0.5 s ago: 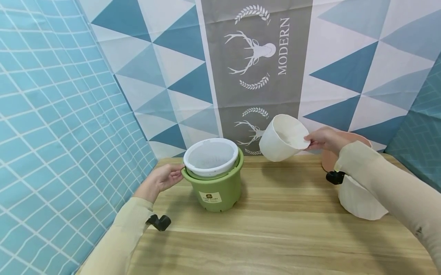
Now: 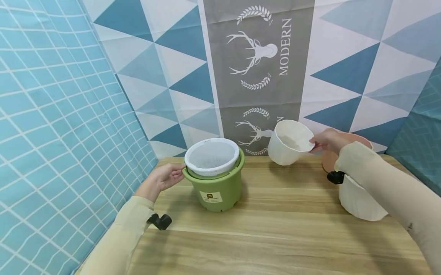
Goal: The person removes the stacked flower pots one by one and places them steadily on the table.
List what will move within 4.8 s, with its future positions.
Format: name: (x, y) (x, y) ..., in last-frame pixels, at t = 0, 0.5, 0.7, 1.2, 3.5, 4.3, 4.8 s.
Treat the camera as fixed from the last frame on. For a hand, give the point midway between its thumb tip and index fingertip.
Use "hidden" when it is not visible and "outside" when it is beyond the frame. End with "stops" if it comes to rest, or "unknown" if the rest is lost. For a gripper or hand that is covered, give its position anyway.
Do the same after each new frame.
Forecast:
small cream faceted flower pot: (290, 142) (295, 144) (297, 145) (297, 149) stops
right hand: (308, 143) (312, 144) (314, 145) (316, 148) (316, 142) (294, 147) (279, 150)

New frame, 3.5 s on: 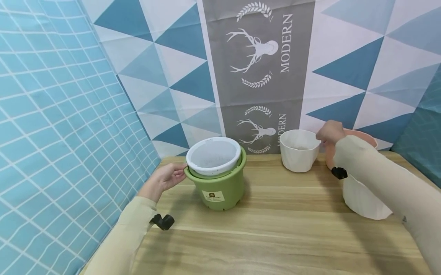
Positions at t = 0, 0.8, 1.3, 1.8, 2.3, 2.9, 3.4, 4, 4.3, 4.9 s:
right hand: (318, 140) (296, 145) (281, 148) (267, 153) (254, 149) (244, 146) (238, 146) (232, 149) (234, 149) (234, 146)

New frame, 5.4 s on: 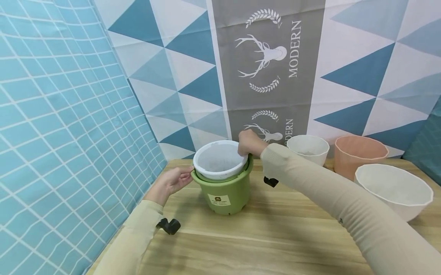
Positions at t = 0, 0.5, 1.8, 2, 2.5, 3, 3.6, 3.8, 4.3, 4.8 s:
white round-rimmed flower pot with label: (220, 163) (220, 162) (220, 160) (220, 159) (221, 157) (221, 156) (222, 154) (223, 152) (229, 146) (228, 147)
right hand: (241, 149) (241, 147) (242, 144) (241, 142) (241, 141) (240, 145) (241, 141) (242, 140) (251, 136) (251, 141)

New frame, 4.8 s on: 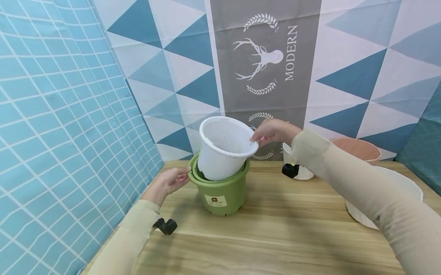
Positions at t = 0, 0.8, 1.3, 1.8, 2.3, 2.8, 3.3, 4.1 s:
white round-rimmed flower pot with label: (225, 147) (230, 144) (234, 141) (241, 140) (246, 137) (251, 135) stops
right hand: (248, 142) (255, 146) (259, 145) (264, 144) (270, 143) (277, 141) (277, 142) (278, 145)

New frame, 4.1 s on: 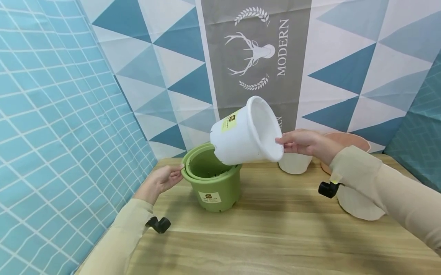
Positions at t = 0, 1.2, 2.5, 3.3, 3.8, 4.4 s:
white round-rimmed flower pot with label: (247, 132) (260, 136) (278, 143) (285, 151) (296, 160) (302, 170)
right hand: (271, 141) (285, 139) (299, 143) (307, 146) (317, 151) (323, 160)

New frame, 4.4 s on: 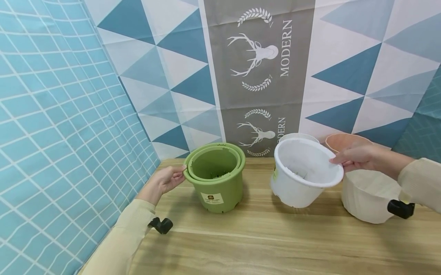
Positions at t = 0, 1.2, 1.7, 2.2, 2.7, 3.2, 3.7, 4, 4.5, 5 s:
white round-rimmed flower pot with label: (305, 172) hidden hidden (307, 187) stops

